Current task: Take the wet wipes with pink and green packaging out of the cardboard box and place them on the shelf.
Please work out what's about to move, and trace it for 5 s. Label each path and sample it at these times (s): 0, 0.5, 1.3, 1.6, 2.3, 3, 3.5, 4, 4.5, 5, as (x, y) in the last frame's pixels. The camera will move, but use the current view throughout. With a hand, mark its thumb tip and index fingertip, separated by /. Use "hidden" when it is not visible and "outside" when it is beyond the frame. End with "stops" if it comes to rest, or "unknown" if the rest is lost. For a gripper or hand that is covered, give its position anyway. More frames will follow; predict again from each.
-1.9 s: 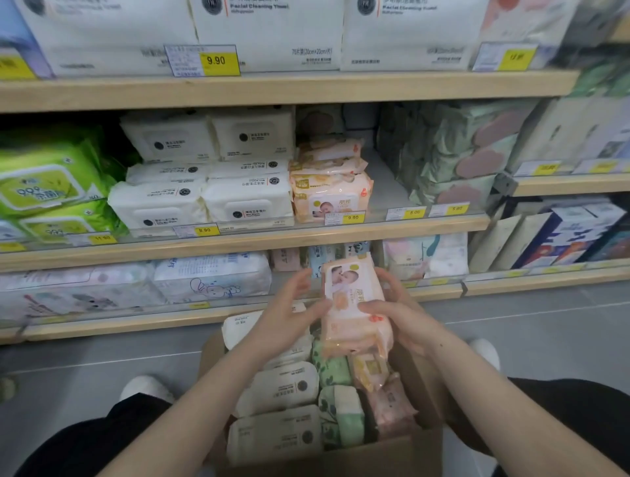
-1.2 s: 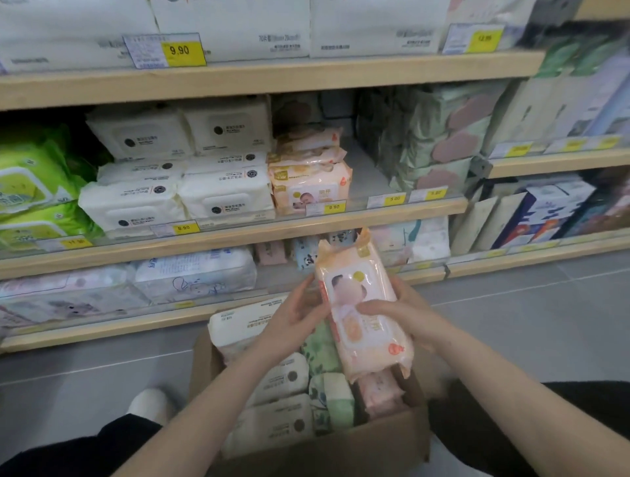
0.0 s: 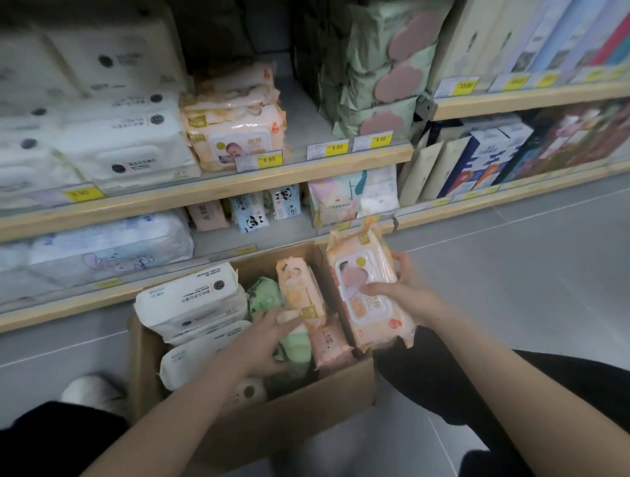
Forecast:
peach baby wipes pack: (368, 288) (330, 212) (216, 72) (227, 73) stops
green leaf-print wipes pack: (292, 346) (173, 277) (132, 216) (133, 213) (178, 211) (274, 232) (291, 240) (320, 105) (306, 122) (308, 125)
left hand: (293, 363)/(305, 310) (193, 285)/(198, 221) (158, 226)/(147, 172) (156, 225)/(146, 171) (194, 211)/(168, 163) (257, 217)/(253, 198) (279, 212)/(276, 207) (288, 146)/(283, 110) (280, 153)/(275, 106) (284, 157)/(285, 104)
right hand: (361, 289)/(380, 256) (320, 230)/(331, 175) (208, 102)/(182, 43) (209, 98)/(189, 46) (220, 212)/(206, 159) (287, 238)/(268, 197) (292, 256)/(277, 196) (326, 125)/(307, 59) (309, 137)/(287, 95) (299, 123)/(287, 94)

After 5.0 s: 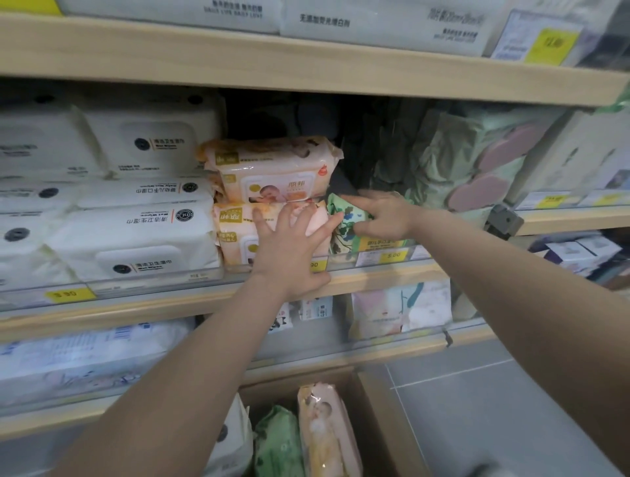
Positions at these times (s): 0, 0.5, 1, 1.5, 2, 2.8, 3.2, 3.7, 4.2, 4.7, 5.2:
green leaf-print wipes pack: (362, 228) (374, 223) stops
peach baby wipes pack: (328, 433) (328, 433) (327, 429) (329, 421) (301, 457) (324, 457) (325, 429) (354, 428) (348, 404) (309, 245) (295, 182)
white wipes pack: (226, 438) (226, 438) (226, 438) (226, 438) (226, 438) (226, 438) (226, 438) (178, 443) (177, 472) outside (25, 366)
left hand: (332, 268)/(341, 207) (238, 421)/(236, 366) outside/(200, 415) (206, 475)/(194, 401) (277, 437)/(296, 471) outside/(297, 476) outside/(296, 444) outside/(182, 394) outside/(187, 452) outside/(43, 343) (65, 414)/(65, 305)
right hand: (352, 226)/(340, 191) (334, 351)/(337, 305) (293, 469)/(328, 402) (322, 468)/(335, 397) outside/(305, 462) (362, 434)/(392, 355) outside/(328, 412) (337, 474)/(362, 398) (336, 471)/(355, 381) (299, 296)/(295, 207) (274, 205)/(252, 150)

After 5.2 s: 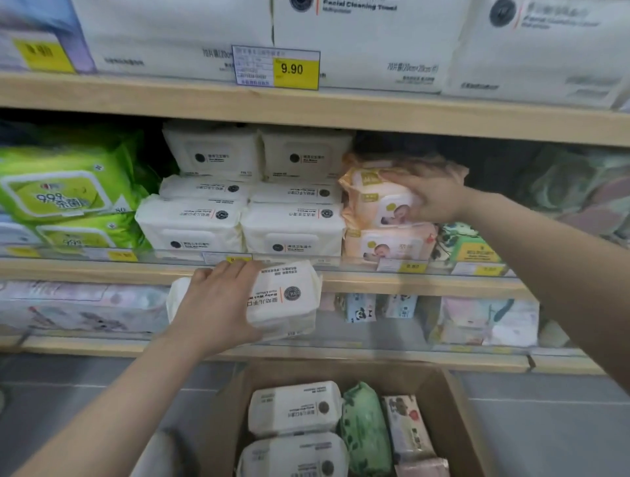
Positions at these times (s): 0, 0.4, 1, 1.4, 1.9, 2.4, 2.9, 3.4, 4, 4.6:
white wipes pack: (246, 298) (266, 323) (248, 255) (208, 182) (208, 162) (198, 162) (198, 169) stops
left hand: (263, 333)/(263, 265) (276, 352)/(273, 278) (210, 243)/(199, 248) (165, 183)/(155, 161) (195, 247)/(167, 208) (194, 263)/(174, 226) (243, 468)/(228, 418) outside/(224, 445) outside/(224, 447) outside/(361, 439)
right hand: (397, 214)/(384, 170) (314, 356)/(294, 262) (264, 259)/(290, 217) (221, 182)/(241, 154) (215, 185)/(214, 143) (218, 195)/(214, 144) (299, 465)/(292, 413) outside outside outside/(426, 457)

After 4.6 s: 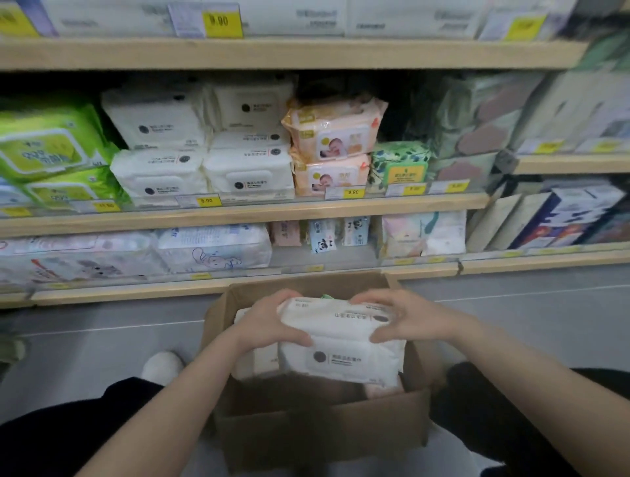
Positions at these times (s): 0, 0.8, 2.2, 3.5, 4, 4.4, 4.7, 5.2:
white wipes pack: (342, 340) (389, 323) (259, 185) (244, 113) stops
white wipes pack: (258, 359) (275, 348) (149, 245) (161, 231) (171, 244) (153, 175) (134, 133) (136, 137)
left hand: (313, 340)/(307, 303) (282, 373)/(277, 329) (153, 277)/(150, 218) (165, 256)/(155, 211) (173, 269)/(174, 221) (149, 193)/(111, 187) (134, 155)/(101, 138) (163, 206)/(131, 197)
right hand: (368, 337)/(347, 302) (381, 328)/(393, 306) (252, 199)/(267, 152) (234, 132)/(205, 95) (203, 253)/(203, 208) (181, 190)/(198, 149) (156, 140)/(177, 123) (204, 178)/(210, 155)

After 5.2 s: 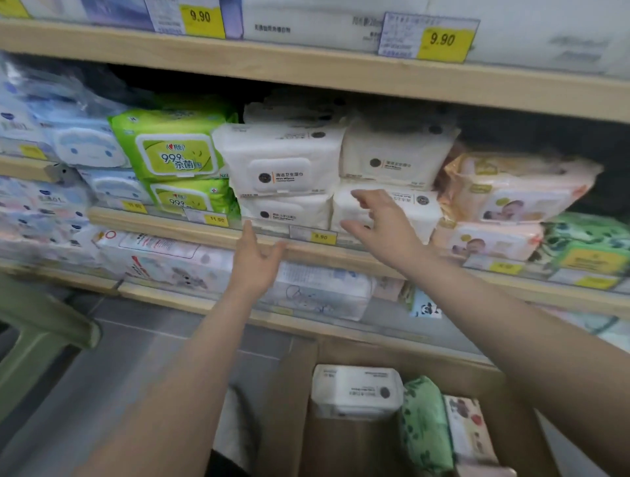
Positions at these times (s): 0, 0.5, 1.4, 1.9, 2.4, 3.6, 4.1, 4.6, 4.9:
white wipes pack: (356, 391) (353, 392) (411, 374) (573, 414) (563, 416) (383, 179) (392, 175) (403, 171) (409, 169)
green leaf-print wipes pack: (425, 425) (425, 425) (425, 425) (452, 426) (442, 426) (279, 261) (278, 269) (287, 268) (310, 280)
left hand: (284, 240)/(250, 220) (320, 402)/(308, 358) (324, 403)/(311, 361) (457, 437)/(416, 385) (450, 441)/(418, 378) (285, 278)/(268, 189) (288, 286)/(271, 198) (293, 286)/(278, 202) (316, 297)/(303, 210)
right hand: (344, 221)/(353, 194) (375, 410)/(370, 371) (425, 410)/(429, 348) (599, 454)/(609, 390) (588, 445)/(601, 404) (388, 192)/(359, 146) (353, 212)/(348, 140) (352, 179)/(357, 132) (369, 191)/(375, 136)

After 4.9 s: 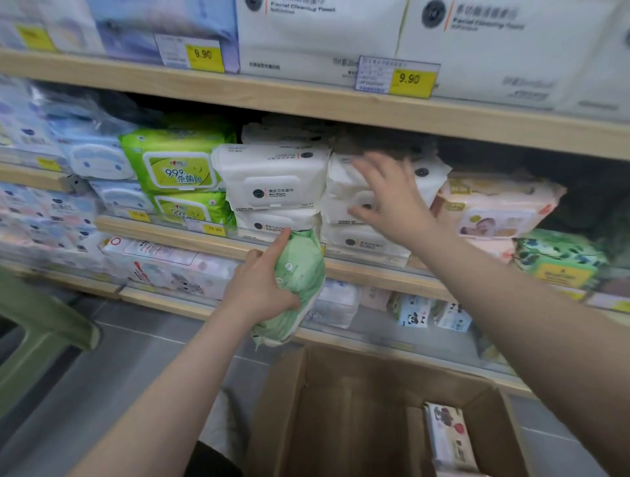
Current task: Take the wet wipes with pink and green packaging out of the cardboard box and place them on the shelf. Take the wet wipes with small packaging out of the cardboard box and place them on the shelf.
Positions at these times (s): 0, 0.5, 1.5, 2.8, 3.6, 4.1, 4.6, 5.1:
white wipes pack: (386, 187) (374, 192) stops
green leaf-print wipes pack: (290, 285) (471, 368) (527, 384) (588, 238) (583, 226) stops
left hand: (299, 301)/(289, 222) (478, 399)/(473, 292) (526, 362)/(486, 319) (521, 210)/(541, 172) (502, 219)/(526, 182) (457, 342)/(461, 312) (393, 408)/(399, 373) (431, 458)/(426, 434)
right hand: (348, 207)/(354, 158) (465, 334)/(457, 315) (539, 365)/(515, 332) (583, 271)/(592, 199) (570, 242)/(575, 180) (536, 344)/(546, 304) outside/(466, 457) (446, 456)/(472, 429)

